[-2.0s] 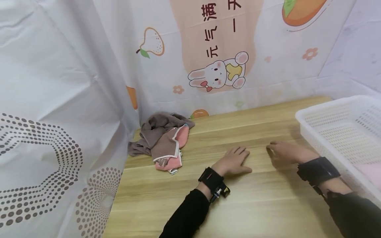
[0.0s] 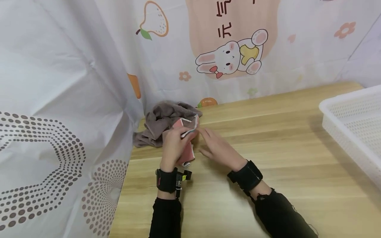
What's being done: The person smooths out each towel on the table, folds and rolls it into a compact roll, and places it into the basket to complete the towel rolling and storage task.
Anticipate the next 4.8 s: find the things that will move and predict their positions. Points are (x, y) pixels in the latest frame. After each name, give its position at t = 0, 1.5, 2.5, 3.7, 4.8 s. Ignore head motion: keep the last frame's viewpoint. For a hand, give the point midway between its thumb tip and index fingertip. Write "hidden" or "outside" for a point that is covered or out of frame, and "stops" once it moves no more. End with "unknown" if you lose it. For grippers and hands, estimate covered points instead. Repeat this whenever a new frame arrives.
pink and brown bear towel: (187, 139) (219, 143) (263, 137) (251, 195) (235, 169)
left hand: (197, 133) (207, 141) (190, 133) (153, 157) (183, 154)
right hand: (201, 141) (244, 124) (348, 117) (348, 152) (281, 149)

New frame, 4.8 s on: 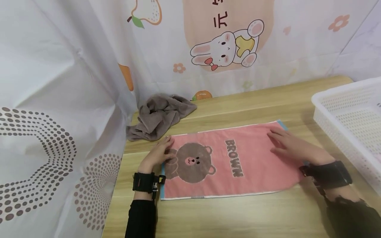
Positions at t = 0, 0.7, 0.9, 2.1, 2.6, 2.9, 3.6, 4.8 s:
pink and brown bear towel: (229, 162) (230, 160) (230, 160) (230, 160) (232, 165) (234, 172) (236, 174) (237, 167)
left hand: (177, 148) (173, 137) (173, 138) (166, 138) (157, 154) (158, 176) (167, 181) (207, 185)
right hand: (274, 143) (280, 121) (281, 123) (289, 124) (311, 136) (321, 155) (315, 169) (294, 143)

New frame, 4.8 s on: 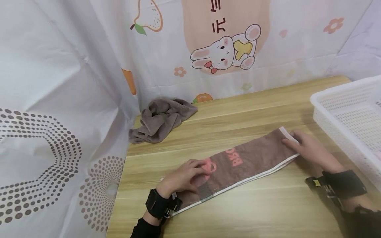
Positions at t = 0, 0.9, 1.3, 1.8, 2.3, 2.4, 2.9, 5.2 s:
pink and brown bear towel: (236, 167) (246, 168) (252, 164) (252, 167) (253, 167) (254, 167) (258, 175) (246, 168)
left hand: (208, 185) (238, 200) (257, 202) (239, 127) (242, 106) (242, 107) (240, 124) (245, 200)
right hand: (292, 143) (269, 121) (256, 114) (251, 113) (250, 109) (251, 109) (258, 123) (256, 189)

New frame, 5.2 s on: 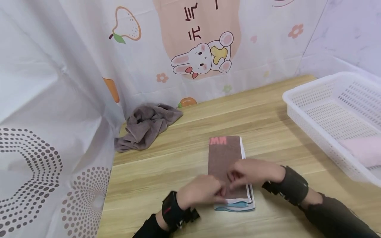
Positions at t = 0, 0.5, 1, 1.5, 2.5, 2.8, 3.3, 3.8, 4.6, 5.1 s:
left hand: (227, 197) (218, 141) (217, 144) (215, 148) (218, 152) (216, 150) (215, 149) (211, 148) (211, 157) (214, 155)
right hand: (237, 185) (236, 144) (235, 142) (240, 144) (239, 146) (241, 148) (239, 146) (238, 145) (236, 155) (234, 151)

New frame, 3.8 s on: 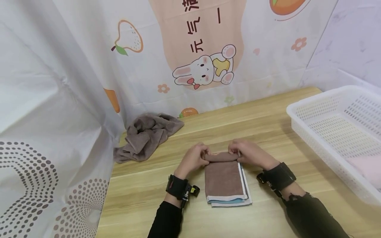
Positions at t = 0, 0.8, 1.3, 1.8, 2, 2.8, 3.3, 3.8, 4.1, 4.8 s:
pink and brown bear towel: (225, 177) (228, 184) (228, 183) (229, 182) (228, 182) (224, 170) (224, 175) (225, 176) (225, 176) (223, 167)
left hand: (212, 161) (213, 170) (215, 168) (216, 170) (216, 170) (211, 164) (211, 167) (215, 173) (218, 173) (214, 169)
right hand: (241, 158) (238, 169) (237, 164) (238, 164) (237, 164) (241, 161) (244, 170) (243, 169) (241, 172) (239, 166)

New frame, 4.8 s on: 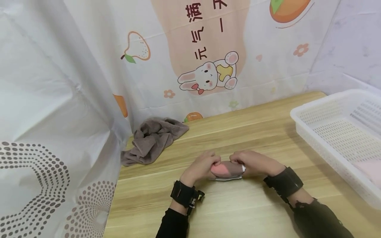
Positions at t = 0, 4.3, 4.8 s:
pink and brown bear towel: (227, 171) hidden (348, 154)

